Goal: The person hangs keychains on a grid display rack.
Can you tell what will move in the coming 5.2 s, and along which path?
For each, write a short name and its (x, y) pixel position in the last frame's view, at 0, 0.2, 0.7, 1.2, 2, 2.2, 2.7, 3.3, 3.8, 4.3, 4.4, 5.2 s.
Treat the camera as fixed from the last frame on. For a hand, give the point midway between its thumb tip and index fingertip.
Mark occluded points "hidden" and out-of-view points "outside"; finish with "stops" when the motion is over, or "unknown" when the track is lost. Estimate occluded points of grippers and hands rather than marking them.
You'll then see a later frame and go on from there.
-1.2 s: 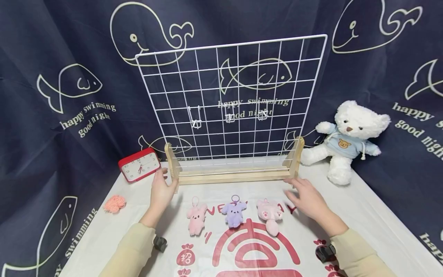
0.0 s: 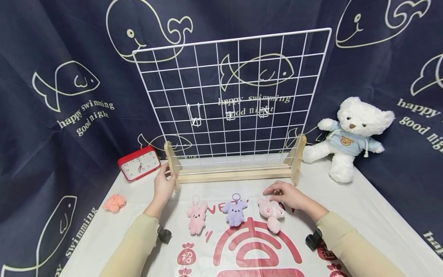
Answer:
pale pink plush cat keychain: (271, 213) (271, 212) (270, 213) (268, 213) (267, 215) (268, 216) (268, 212) (266, 200) (268, 185) (268, 170) (268, 166) (267, 144)
right hand: (272, 197) (271, 199) (272, 200) (274, 200) (274, 199) (273, 198) (272, 190) (272, 181) (276, 168) (278, 151) (278, 147) (278, 124)

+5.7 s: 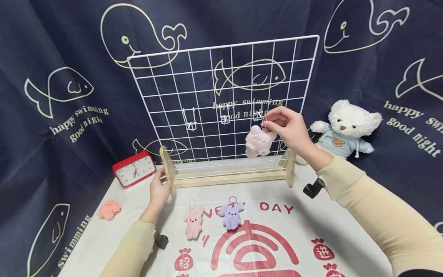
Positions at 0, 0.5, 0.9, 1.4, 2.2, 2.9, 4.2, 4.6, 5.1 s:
right hand: (269, 121) (268, 118) (267, 118) (265, 115) (264, 114) (271, 117) (276, 159) (260, 173) (248, 186)

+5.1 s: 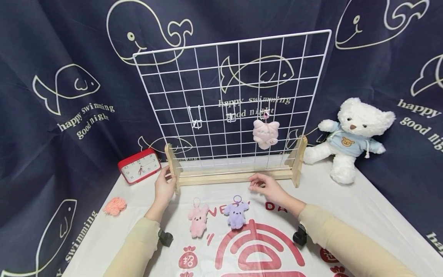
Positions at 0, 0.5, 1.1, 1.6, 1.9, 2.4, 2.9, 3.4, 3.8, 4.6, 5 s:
purple plush bunny keychain: (236, 215) (236, 215) (236, 215) (236, 215) (236, 215) (236, 215) (236, 215) (237, 208) (233, 197) (230, 180) (228, 170)
right hand: (253, 185) (243, 197) (241, 199) (242, 199) (243, 199) (243, 197) (243, 194) (242, 188) (239, 180) (236, 162) (235, 152)

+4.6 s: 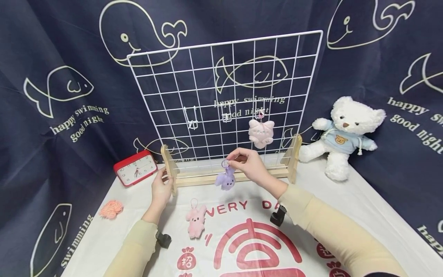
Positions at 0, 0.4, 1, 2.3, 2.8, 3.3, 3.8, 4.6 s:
purple plush bunny keychain: (226, 179) (224, 170) (227, 159) (227, 144) (226, 143) (224, 139) stops
right hand: (232, 161) (231, 151) (235, 138) (235, 119) (234, 119) (232, 117) (233, 115) (236, 119)

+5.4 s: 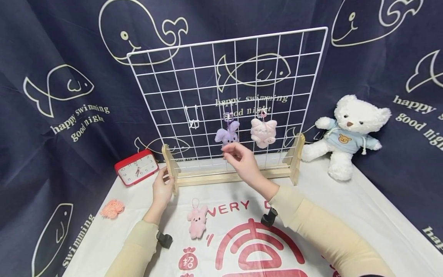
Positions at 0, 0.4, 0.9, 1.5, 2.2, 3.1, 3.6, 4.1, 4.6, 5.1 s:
right hand: (227, 153) (219, 173) (211, 189) (204, 201) (200, 200) (200, 201) (200, 198) (198, 197) (196, 197) (195, 189)

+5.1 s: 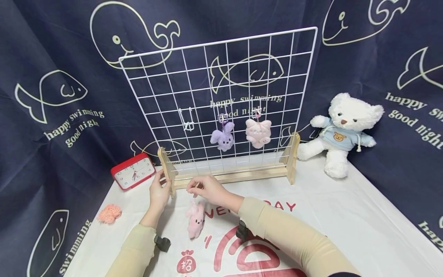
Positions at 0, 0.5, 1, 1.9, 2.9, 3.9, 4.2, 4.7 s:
pink plush bunny keychain: (196, 219) (195, 202) (198, 191) (193, 168) (190, 157) (193, 152) stops
right hand: (191, 191) (191, 181) (193, 166) (189, 146) (186, 131) (191, 126) stops

